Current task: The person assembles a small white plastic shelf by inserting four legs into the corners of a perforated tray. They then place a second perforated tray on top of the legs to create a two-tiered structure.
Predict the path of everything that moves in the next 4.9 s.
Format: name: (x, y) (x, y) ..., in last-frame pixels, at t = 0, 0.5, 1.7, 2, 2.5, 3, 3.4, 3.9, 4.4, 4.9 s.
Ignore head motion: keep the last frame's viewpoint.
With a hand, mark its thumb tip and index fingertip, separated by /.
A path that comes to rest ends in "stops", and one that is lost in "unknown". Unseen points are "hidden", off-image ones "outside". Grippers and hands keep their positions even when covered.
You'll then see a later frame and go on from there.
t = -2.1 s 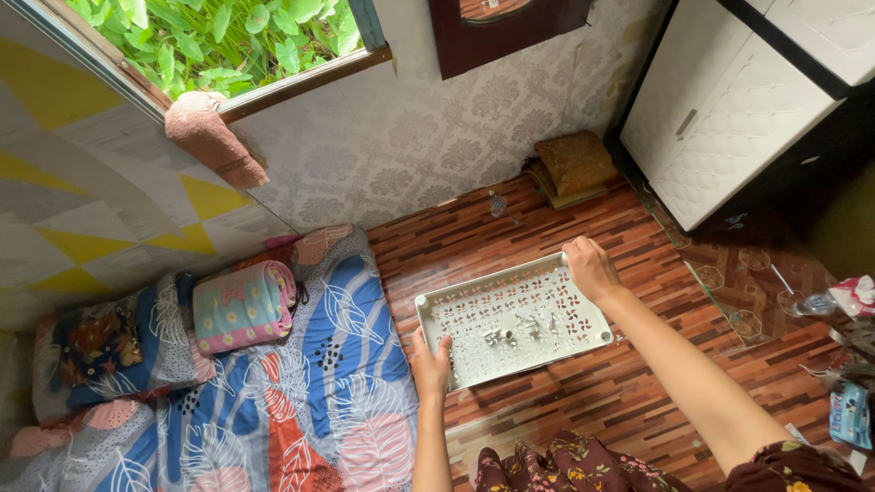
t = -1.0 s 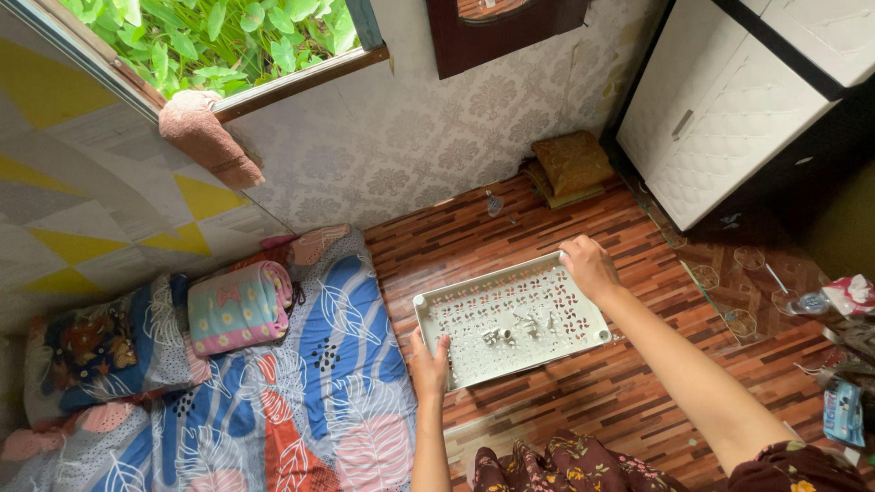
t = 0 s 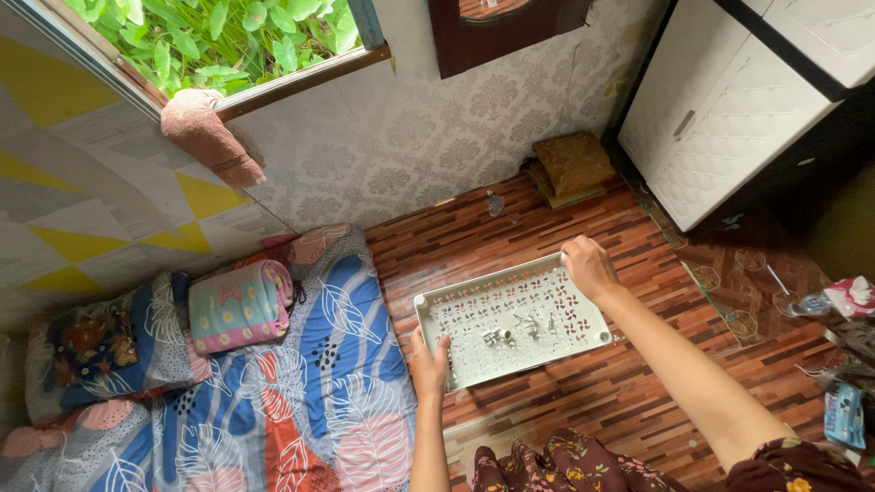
left hand: (445, 336)/(424, 325) (444, 335)/(424, 325) (446, 334)/(428, 324) (448, 334)/(430, 323) (454, 336)/(439, 323) stops
right hand: (563, 257)/(564, 253) (563, 256)/(564, 250) (535, 286)/(527, 276) (475, 295)/(468, 280) (437, 310)/(421, 296) (439, 303)/(437, 302) (442, 303)/(437, 302) (439, 302)/(437, 302) (435, 301)/(432, 295) (506, 292)/(502, 285)

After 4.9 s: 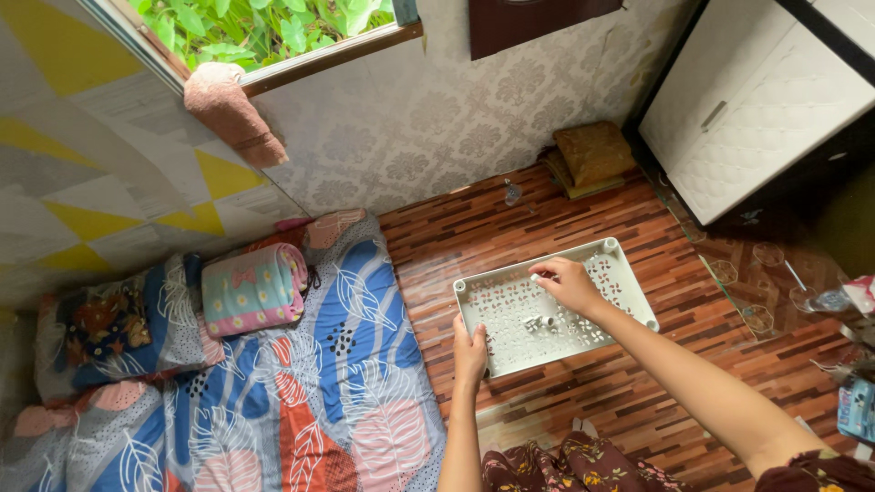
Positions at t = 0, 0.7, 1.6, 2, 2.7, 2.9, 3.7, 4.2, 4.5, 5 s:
white perforated plastic tiered shelf: (554, 307) (542, 304) (542, 306) (543, 306) (531, 300) (531, 297) (525, 302) stops
left hand: (480, 325)/(470, 310) (476, 322)/(467, 308) (485, 373)/(481, 354) (485, 368)/(482, 352) (455, 352)/(450, 332) (454, 341)/(439, 319) (597, 347)/(587, 343) (580, 351)/(583, 351) (596, 362)/(598, 361) (600, 366)/(604, 353)
right hand: (536, 279)/(531, 272) (592, 292)/(582, 279) (634, 311)/(620, 309) (632, 307)/(619, 306) (619, 329)/(608, 329) (616, 332)/(606, 332) (603, 360)/(594, 345) (604, 363)/(596, 350) (611, 362)/(599, 349) (609, 334)/(599, 334)

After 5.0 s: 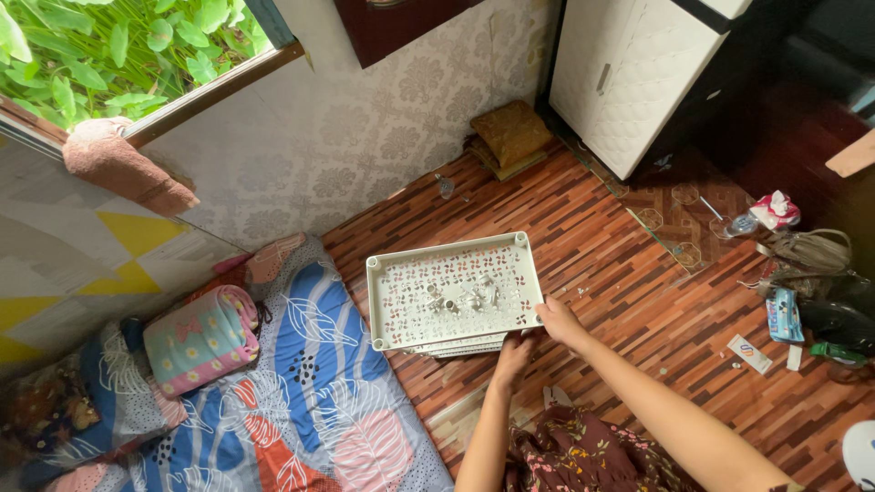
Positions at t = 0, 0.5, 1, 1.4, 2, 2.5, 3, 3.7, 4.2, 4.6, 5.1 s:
white perforated plastic tiered shelf: (455, 291) (450, 302) (448, 313) (448, 313) (450, 304) (448, 305) (447, 304) (448, 308) stops
left hand: (536, 336)/(540, 323) (539, 351)/(543, 342) (540, 345)/(545, 351) (544, 358)/(543, 354) (537, 353)/(542, 341) (544, 352)/(541, 337) (540, 345)/(533, 333) (528, 339)/(529, 341) (541, 345)/(544, 342) (544, 353)/(545, 346) (550, 357)/(548, 344)
right hand: (538, 305)/(531, 307) (526, 316)/(521, 319) (525, 334)/(519, 326) (525, 330)/(525, 334) (525, 333)/(519, 334) (513, 367)/(520, 333) (517, 344)/(517, 332) (503, 360)/(503, 354) (525, 319)/(548, 299) (520, 328)/(519, 344) (518, 327)/(526, 348)

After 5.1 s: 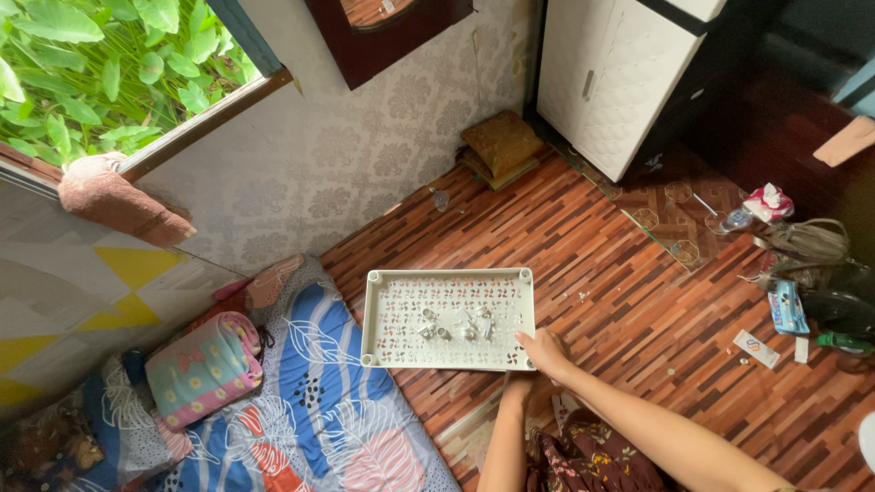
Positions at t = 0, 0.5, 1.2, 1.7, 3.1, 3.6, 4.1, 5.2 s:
white perforated plastic tiered shelf: (450, 320) (451, 315) (450, 314) (459, 312) (452, 312) (453, 299) stops
left hand: (551, 360)/(548, 347) (550, 359)/(545, 344) (506, 353)/(511, 356) (512, 353)/(516, 353) (508, 358)/(515, 348) (472, 361)/(474, 359) (445, 354)/(449, 362) (539, 362)/(540, 365)
right hand: (517, 332)/(527, 352) (519, 342)/(518, 340) (510, 368)/(505, 352) (505, 357)/(502, 349) (523, 278)/(521, 271) (531, 313)/(524, 297) (521, 344)/(517, 330) (516, 343)/(522, 350)

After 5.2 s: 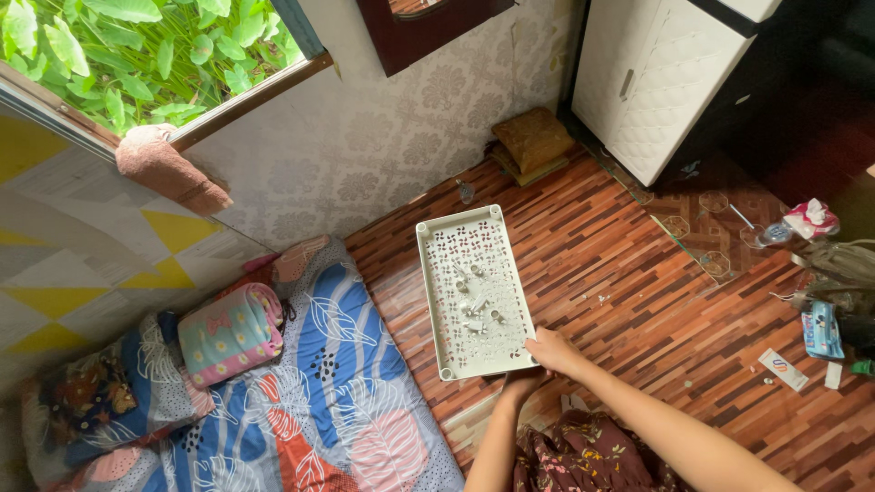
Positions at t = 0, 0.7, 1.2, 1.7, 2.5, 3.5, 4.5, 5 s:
white perforated plastic tiered shelf: (476, 291) (477, 293) (475, 295) (475, 306) (458, 304) (465, 304) (477, 298) (471, 302)
left hand: (550, 361)/(552, 365) (546, 361)/(552, 359) (549, 376)/(551, 358) (550, 392)/(549, 376) (532, 379)/(534, 377) (503, 373)/(507, 360) (432, 362)/(438, 352) (404, 342)/(410, 332)
right hand: (530, 340)/(534, 348) (534, 342)/(534, 357) (513, 381)/(502, 354) (520, 382)/(521, 378) (511, 369)/(513, 368) (532, 333)/(535, 330) (558, 295)/(564, 271) (560, 312)/(550, 299)

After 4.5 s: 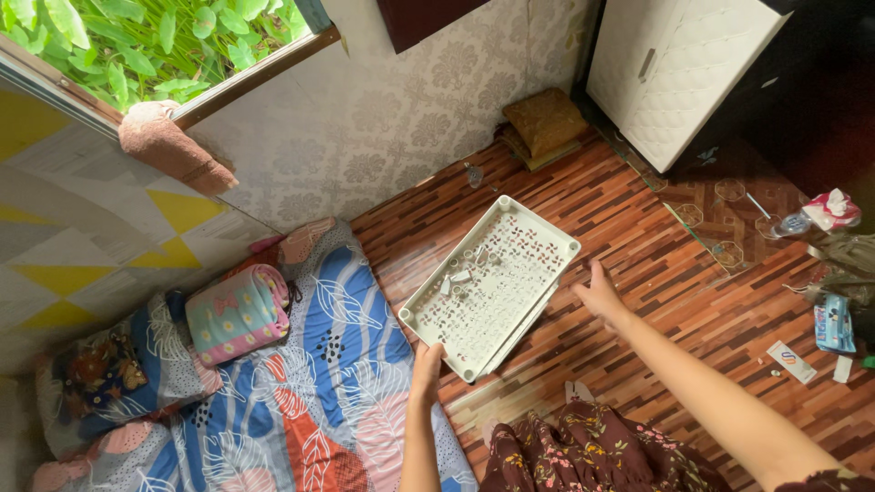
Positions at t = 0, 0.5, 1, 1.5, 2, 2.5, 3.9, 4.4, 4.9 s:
white perforated plastic tiered shelf: (488, 287) (482, 291) (482, 290) (487, 320) (478, 301) (480, 301) (475, 319) (471, 306) (476, 313)
left hand: (442, 351)/(447, 341) (413, 330)/(420, 321) (405, 321)/(409, 323) (580, 404)/(574, 407) (533, 327)/(526, 321) (546, 329)/(545, 327) (553, 356)/(547, 356) (542, 352)/(542, 346) (552, 373)/(556, 365)
right hand: (571, 286)/(578, 261) (573, 304)/(563, 289) (571, 312)/(562, 302) (563, 343)/(558, 326) (554, 324)/(552, 323) (553, 334)/(549, 335) (549, 355)/(551, 356) (560, 359)/(546, 351) (555, 342)/(555, 339)

